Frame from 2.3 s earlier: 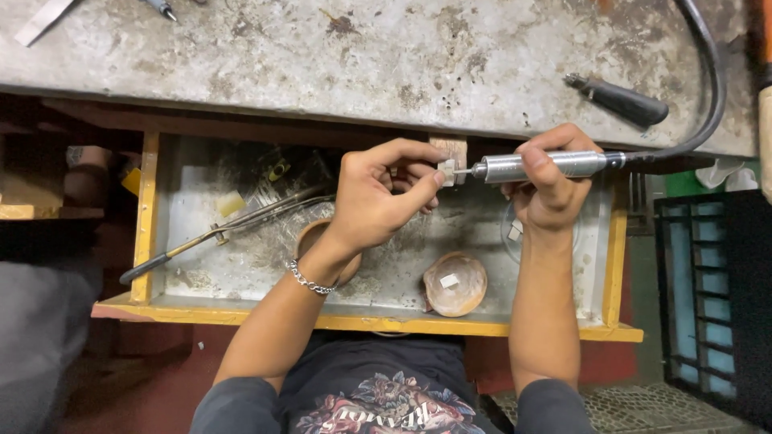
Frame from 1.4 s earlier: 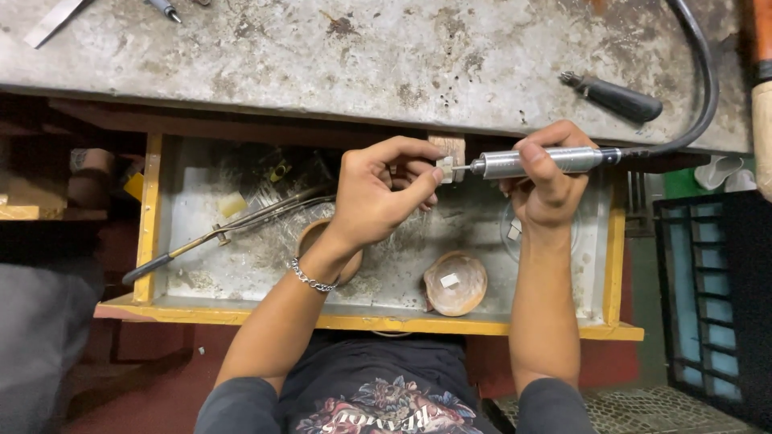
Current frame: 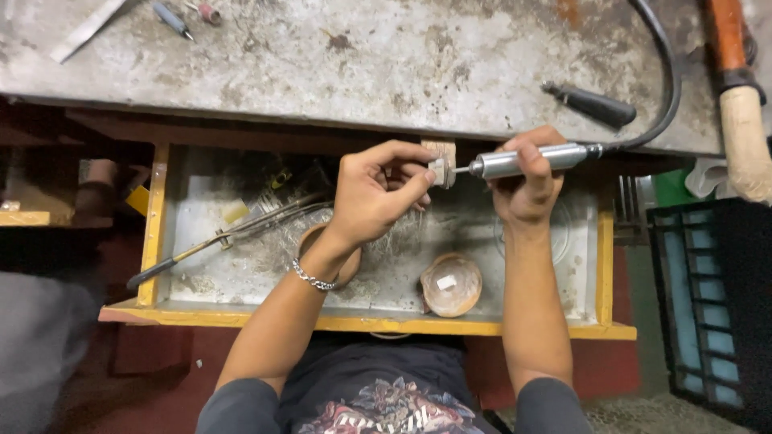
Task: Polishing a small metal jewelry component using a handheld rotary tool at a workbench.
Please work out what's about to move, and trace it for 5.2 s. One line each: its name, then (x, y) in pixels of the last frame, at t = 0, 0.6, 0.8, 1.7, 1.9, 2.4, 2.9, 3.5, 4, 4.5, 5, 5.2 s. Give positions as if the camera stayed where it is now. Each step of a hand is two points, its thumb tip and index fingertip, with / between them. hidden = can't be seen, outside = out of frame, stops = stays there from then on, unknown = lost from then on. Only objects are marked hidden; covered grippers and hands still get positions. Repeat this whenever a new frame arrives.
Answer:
right hand: (531, 144)/(513, 146) (518, 148)/(507, 147) (517, 146)/(507, 146) (518, 142)/(506, 143) (516, 143)/(504, 145) (518, 144)/(506, 144) (504, 148)/(498, 146) (511, 148)/(506, 147) stops

